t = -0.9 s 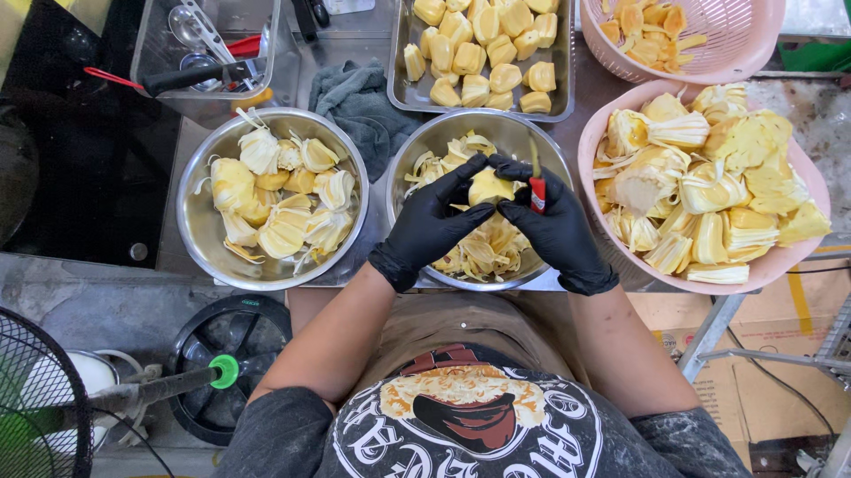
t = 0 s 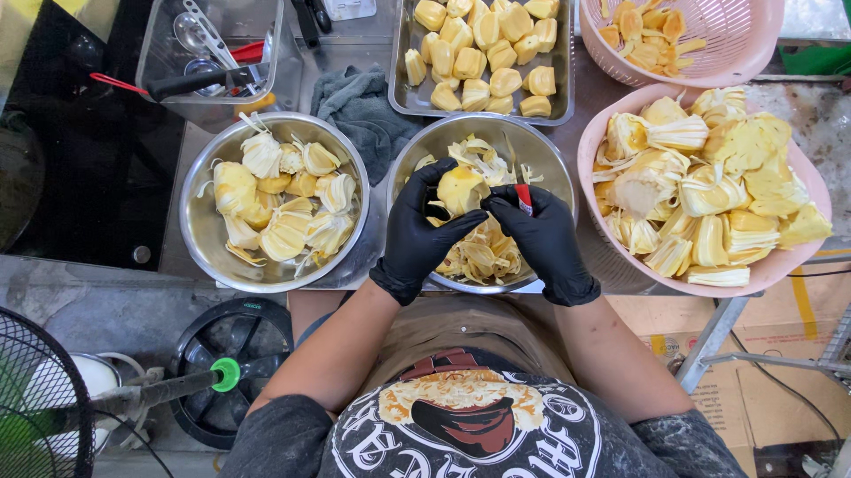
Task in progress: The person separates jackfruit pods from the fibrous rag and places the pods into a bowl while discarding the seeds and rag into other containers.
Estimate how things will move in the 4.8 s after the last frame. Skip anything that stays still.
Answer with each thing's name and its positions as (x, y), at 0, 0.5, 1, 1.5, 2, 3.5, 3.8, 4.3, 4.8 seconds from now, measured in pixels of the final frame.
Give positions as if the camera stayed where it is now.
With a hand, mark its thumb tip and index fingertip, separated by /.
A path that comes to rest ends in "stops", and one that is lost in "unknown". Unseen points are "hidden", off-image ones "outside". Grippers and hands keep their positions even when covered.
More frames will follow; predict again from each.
red-handled paring knife: (521, 187) (561, 165) (578, 172) (645, 79) (514, 191) (500, 213) (481, 235) (479, 228) (542, 197)
yellow jackfruit pod: (461, 190) (466, 199) (435, 191) (446, 193) (450, 194) (444, 187) (443, 190) (452, 196) (441, 216)
thin yellow jackfruit trimming: hidden (510, 181) (543, 185) (635, 7) hidden hidden hidden hidden hidden
left hand: (479, 219)/(453, 168) (481, 224)/(459, 174) (443, 200)/(437, 165) (427, 195)/(447, 162) (450, 204)/(450, 164) (419, 186)/(442, 162) (424, 191)/(437, 164) (433, 202)/(465, 189) (423, 209)/(478, 194)
right hand: (494, 206)/(495, 197) (517, 190)/(531, 177) (559, 193)/(551, 175) (642, 55)/(613, 51) (483, 207)/(481, 187) (502, 224)/(494, 192) (480, 245)/(479, 198) (483, 239)/(474, 203) (552, 188)/(522, 164)

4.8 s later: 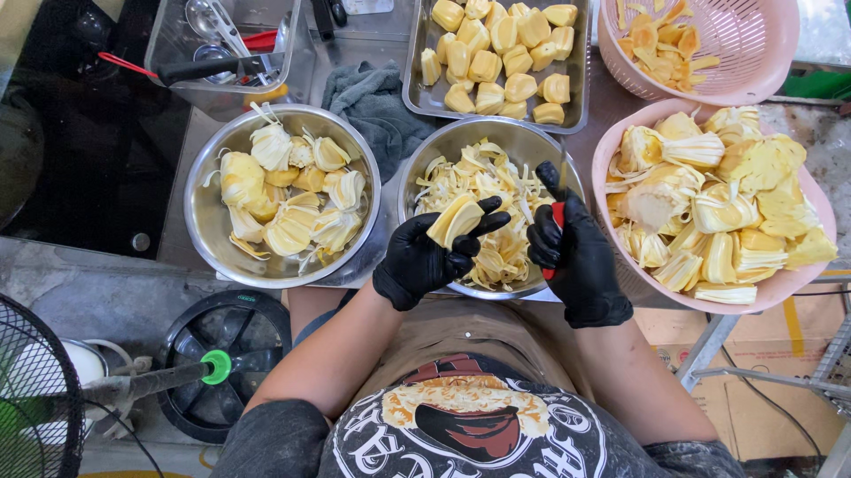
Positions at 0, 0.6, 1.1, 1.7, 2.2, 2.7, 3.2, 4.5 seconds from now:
red-handled paring knife: (558, 207) (590, 196) (610, 119) (534, 220) (527, 219) (535, 221) (511, 222) (617, 220)
yellow jackfruit pod: (455, 220) (451, 238) (466, 215) (470, 210) (465, 196) (471, 194) (467, 195) (472, 217)
left hand: (438, 212)/(493, 200) (440, 231)/(490, 210) (463, 230)/(473, 191) (474, 231)/(452, 167) (455, 203)/(472, 175) (466, 209)/(470, 184) (473, 219)/(459, 182) (464, 237)/(463, 192)
right hand: (569, 199)/(539, 172) (552, 208)/(547, 194) (640, 74)/(617, 72) (495, 241)/(498, 194) (490, 233)/(495, 191) (497, 226)/(498, 206) (500, 220)/(503, 202) (560, 217)/(569, 190)

